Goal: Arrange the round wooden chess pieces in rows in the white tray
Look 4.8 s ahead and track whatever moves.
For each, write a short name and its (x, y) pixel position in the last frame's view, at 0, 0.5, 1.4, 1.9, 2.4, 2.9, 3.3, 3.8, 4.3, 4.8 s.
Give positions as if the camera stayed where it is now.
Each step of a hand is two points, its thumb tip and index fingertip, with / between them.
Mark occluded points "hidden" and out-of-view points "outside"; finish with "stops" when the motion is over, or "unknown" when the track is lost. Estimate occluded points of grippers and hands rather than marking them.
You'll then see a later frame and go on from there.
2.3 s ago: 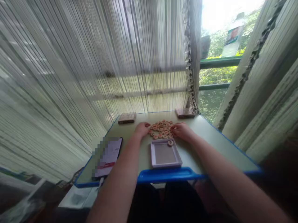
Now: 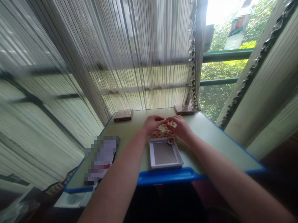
round wooden chess piece: (167, 123) (174, 129) (166, 149) (171, 145) (170, 146) (171, 145) (170, 145) (172, 146) stops
left hand: (167, 122)/(165, 121) (159, 124)/(159, 121) (152, 133)/(154, 134) (154, 136)/(157, 133) (155, 135)/(156, 136) (159, 135)/(155, 139) (159, 135)/(155, 139) (159, 135)/(155, 139) (158, 135)/(155, 139) (152, 128)/(152, 131)
right hand: (167, 125)/(166, 122) (172, 133)/(172, 128) (166, 154)/(163, 151) (172, 150)/(169, 148) (173, 149)/(168, 148) (173, 148)/(169, 148) (173, 149)/(169, 148) (175, 150)/(171, 144) (176, 138)/(173, 137) (181, 132)/(178, 126)

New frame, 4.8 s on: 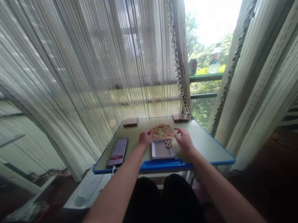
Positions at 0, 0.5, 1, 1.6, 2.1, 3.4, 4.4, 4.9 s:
round wooden chess piece: hidden hidden hidden (164, 128) (163, 124) (167, 131) (167, 138) (168, 138)
left hand: (153, 130)/(153, 133) (157, 125)/(161, 124) (159, 128)/(162, 128) (160, 130)/(160, 130) (163, 123)/(164, 126) (162, 125)/(162, 127) (166, 138)/(166, 139) (166, 140)/(167, 140)
right hand: (175, 133)/(173, 129) (168, 124)/(164, 123) (165, 127)/(163, 126) (166, 128)/(163, 127) (164, 125)/(162, 124) (166, 134)/(166, 132) (169, 142)/(166, 138) (170, 142)/(167, 139)

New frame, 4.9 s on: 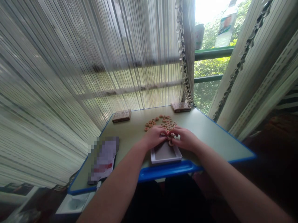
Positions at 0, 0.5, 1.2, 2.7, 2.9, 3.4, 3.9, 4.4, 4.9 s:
left hand: (168, 138)/(169, 137) (167, 138)/(167, 136) (162, 136)/(167, 136) (149, 124)/(153, 122) (149, 119)/(151, 117) (154, 122)/(155, 121) (151, 121)/(154, 118) (146, 125)/(149, 118) (147, 126)/(150, 121)
right hand: (172, 140)/(168, 136) (172, 141)/(168, 135) (171, 145)/(168, 133) (166, 120)/(165, 119) (163, 120)/(162, 119) (165, 124)/(164, 123) (171, 120)/(170, 119) stops

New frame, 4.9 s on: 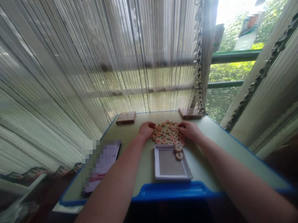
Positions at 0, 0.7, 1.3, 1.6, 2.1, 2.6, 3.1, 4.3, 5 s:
round wooden chess piece: hidden hidden (168, 132) (169, 128) (170, 125) (168, 124) (176, 134) (180, 151) (180, 154)
left hand: (153, 131)/(156, 126) (161, 130)/(165, 129) (167, 131)/(169, 128) (168, 134)/(172, 127) (171, 128)/(171, 124) (170, 129)/(171, 124) (176, 139)/(176, 133) (182, 156)/(181, 149) (184, 163)/(180, 157)
right hand: (180, 128)/(178, 127) (175, 130)/(173, 130) (169, 132)/(170, 132) (169, 128)/(170, 129) (170, 126)/(170, 126) (170, 127)/(169, 122) (183, 144)/(182, 138) (183, 158)/(181, 149) (183, 162)/(180, 155)

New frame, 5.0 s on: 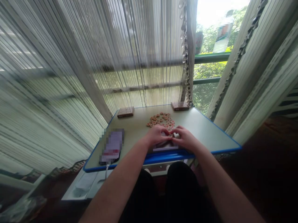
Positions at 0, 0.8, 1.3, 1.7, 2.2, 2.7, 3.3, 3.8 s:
round wooden chess piece: (169, 134) (152, 120) (143, 123) (142, 123) (142, 123) (146, 121) (149, 121) (155, 120)
round wooden chess piece: hidden hidden hidden hidden hidden (168, 122) (166, 117) (159, 119)
left hand: (172, 139)/(170, 136) (156, 122)/(154, 119) (146, 123)/(144, 124) (144, 124)/(142, 122) (143, 125)/(141, 122) (145, 123)/(146, 120) (150, 123)/(151, 121) (158, 122)/(158, 119)
right hand: (171, 139)/(170, 135) (174, 132)/(172, 128) (168, 114)/(167, 115) (170, 116)/(170, 119) (169, 121)/(167, 122) (167, 122)/(167, 123) (164, 119)/(165, 118) (160, 121)/(158, 118)

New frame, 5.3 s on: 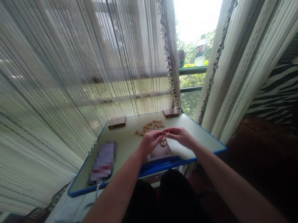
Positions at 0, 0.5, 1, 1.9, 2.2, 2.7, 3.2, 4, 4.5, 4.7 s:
round wooden chess piece: (162, 134) (163, 141) (164, 142) stops
round wooden chess piece: (165, 133) (165, 139) (166, 140) (165, 141) (167, 138) (166, 140) (166, 140) (165, 140) stops
left hand: (163, 138)/(165, 133) (166, 145)/(165, 144) (166, 145)/(163, 144) (163, 145)/(163, 145) (164, 145)/(164, 145) (163, 145)/(164, 145) (164, 145)/(164, 145) (161, 144)/(162, 144) (147, 130)/(148, 129) (148, 131)/(149, 131)
right hand: (166, 136)/(163, 132) (165, 143)/(163, 140) (166, 143)/(164, 140) (165, 144)/(165, 142) (167, 140)/(168, 138) (165, 144)/(166, 142) (165, 144)/(166, 141) (165, 144)/(165, 141) (158, 132)/(157, 132) (153, 131)/(153, 131)

